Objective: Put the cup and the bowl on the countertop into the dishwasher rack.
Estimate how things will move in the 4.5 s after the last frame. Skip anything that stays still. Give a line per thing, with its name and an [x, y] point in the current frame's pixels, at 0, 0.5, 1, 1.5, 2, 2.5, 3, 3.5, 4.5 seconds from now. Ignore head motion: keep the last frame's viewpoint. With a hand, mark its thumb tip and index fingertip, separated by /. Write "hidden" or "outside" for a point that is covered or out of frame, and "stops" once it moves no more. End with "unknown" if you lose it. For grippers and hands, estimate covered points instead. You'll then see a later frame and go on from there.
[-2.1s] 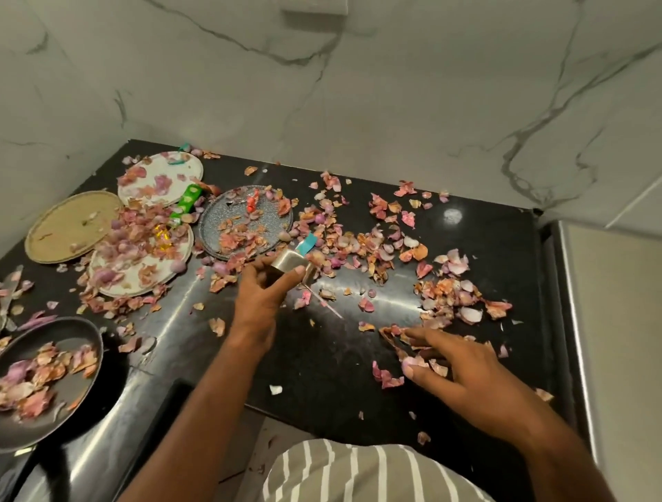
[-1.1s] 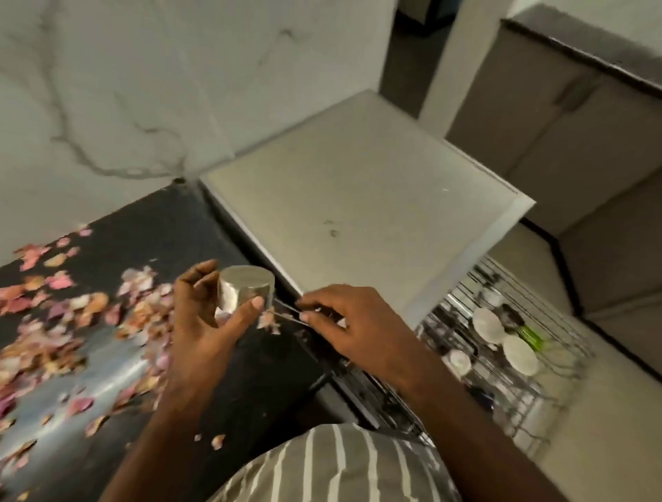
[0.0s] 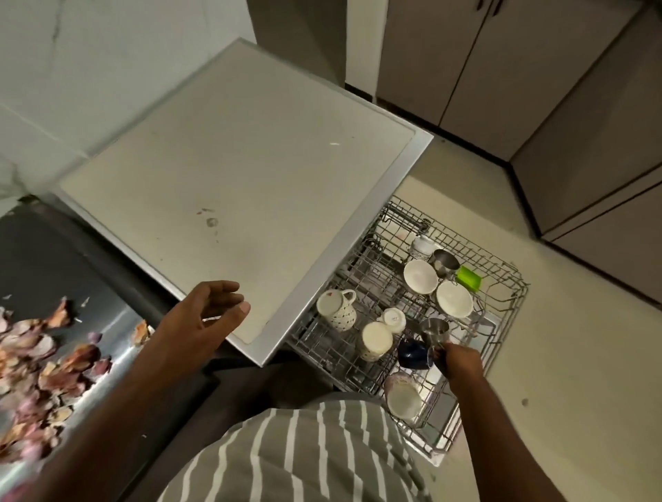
small steel cup with wire handle: [434, 330] [422, 317] [422, 317] [422, 317] [422, 317] [422, 317] [422, 317] [422, 317] hidden
upper wire dishwasher rack: [409, 321] [409, 321] [409, 321] [409, 321] [409, 321] [409, 321] [407, 320] [406, 313] [350, 254]
left hand: [244, 308]/[239, 288] [197, 347]/[188, 331] outside outside outside [155, 408]/[162, 395] [340, 349]/[323, 307] [312, 321]/[295, 278] [298, 338]/[299, 274]
right hand: [444, 350]/[439, 351] [376, 282]/[368, 284] [45, 383]/[23, 380] outside outside [232, 386]/[230, 371] [461, 366]/[472, 365] [461, 378]/[464, 385] [325, 297]/[334, 290]

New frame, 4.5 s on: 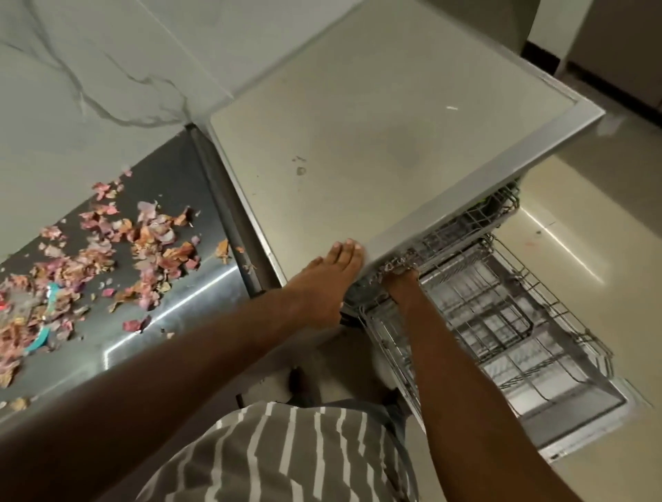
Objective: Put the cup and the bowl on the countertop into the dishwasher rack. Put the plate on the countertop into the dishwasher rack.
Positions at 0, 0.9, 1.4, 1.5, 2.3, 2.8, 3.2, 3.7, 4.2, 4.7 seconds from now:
upper wire dishwasher rack: [440, 243] hidden hidden hidden hidden hidden hidden hidden [422, 250] [422, 250]
grey speckled plate: [4, 321] [4, 321] [4, 321] [4, 321] outside outside outside [32, 296] [251, 339] [385, 384]
left hand: [337, 303]/[357, 242] [103, 339]/[110, 319] outside outside outside outside outside outside [185, 320]/[207, 327] [356, 365]/[358, 371]
right hand: [388, 277]/[403, 274] [102, 332]/[113, 321] [67, 359]/[72, 346] [68, 358]/[70, 347] [70, 355]/[76, 343] [76, 356]/[82, 345] [68, 364]/[79, 345] [69, 292]/[70, 296] [284, 376]/[290, 385] [414, 431]/[409, 434]

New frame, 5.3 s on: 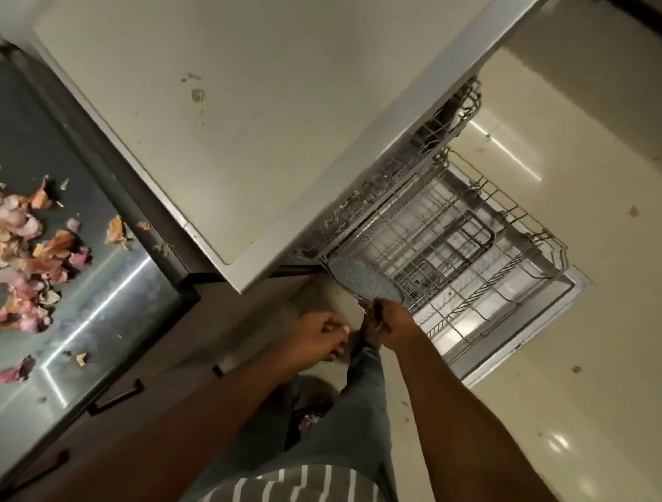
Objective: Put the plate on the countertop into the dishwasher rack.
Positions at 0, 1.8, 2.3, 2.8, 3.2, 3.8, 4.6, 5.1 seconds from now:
grey speckled plate: [366, 282] [363, 263] [366, 255] [364, 245] stops
left hand: [344, 329]/[347, 328] [325, 338]/[332, 337] [327, 330]/[331, 330] [326, 323]/[330, 323] [305, 327]/[312, 326] [22, 381]/[33, 367] outside outside
right hand: [375, 300]/[364, 304] [367, 285]/[367, 278] [363, 264]/[358, 271] [371, 262]/[364, 256] [350, 297]/[342, 290] [42, 379]/[31, 380] outside outside

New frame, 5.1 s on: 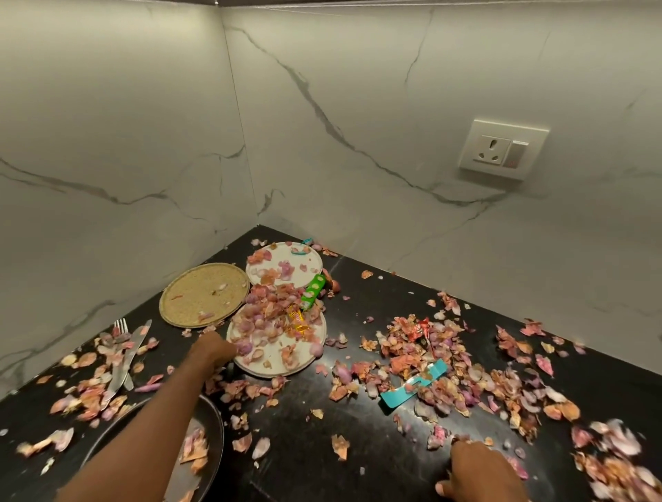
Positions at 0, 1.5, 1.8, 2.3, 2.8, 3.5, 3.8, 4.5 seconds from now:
white rimmed plate: [276, 334] [343, 304] [471, 419] outside outside outside outside outside
left hand: [238, 348]/[208, 345] [321, 278]/[319, 280] [445, 379]/[454, 382] outside unknown
right hand: [433, 472]/[453, 458] [464, 469]/[475, 471] outside outside unknown

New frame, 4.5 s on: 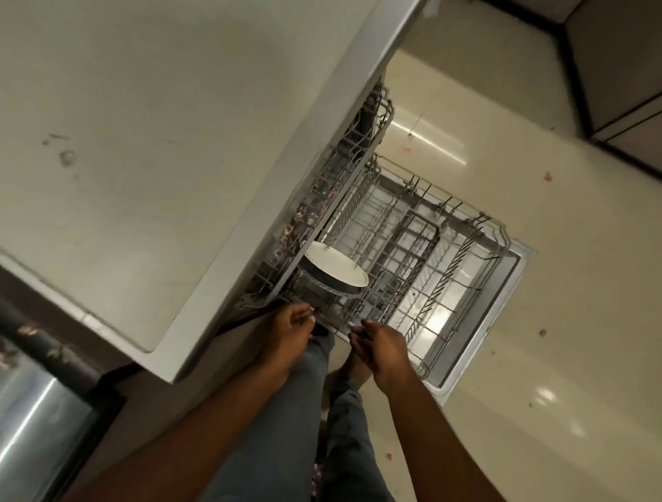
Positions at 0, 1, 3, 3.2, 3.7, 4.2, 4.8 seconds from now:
tan round plate: hidden hidden outside outside [276, 458] [315, 311] [316, 293]
left hand: [310, 320]/[309, 308] outside outside outside [214, 475]/[219, 467] [304, 335]/[295, 325] [274, 377]/[274, 369]
right hand: [366, 326]/[358, 327] outside outside outside [321, 488]/[316, 474] [322, 337]/[319, 335] [304, 341]/[299, 339]

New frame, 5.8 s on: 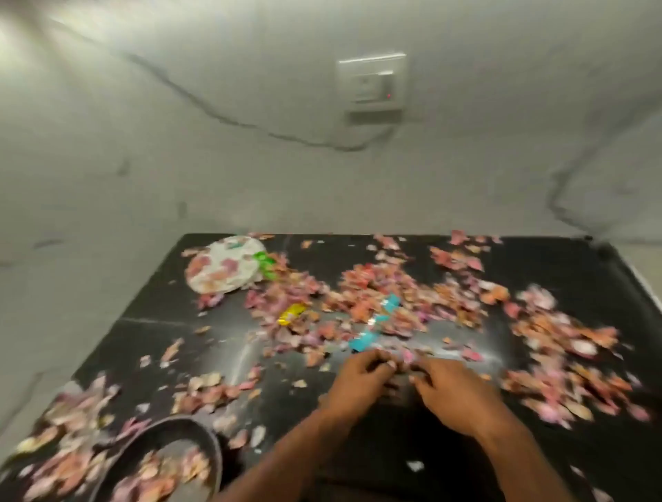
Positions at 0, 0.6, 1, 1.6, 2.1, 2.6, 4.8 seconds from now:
white rimmed plate: [227, 265] [227, 265] [226, 265] [232, 248] [227, 189] [557, 359] hidden
left hand: [391, 369]/[401, 371] [194, 286]/[193, 288] [210, 285]/[179, 294] [203, 240]/[200, 249] [224, 210]/[219, 209] [523, 338]/[522, 337] outside
right hand: [410, 375]/[406, 380] [352, 385]/[351, 372] [358, 385]/[359, 370] [360, 383]/[361, 370] [363, 377]/[366, 371] outside/[638, 398] unknown

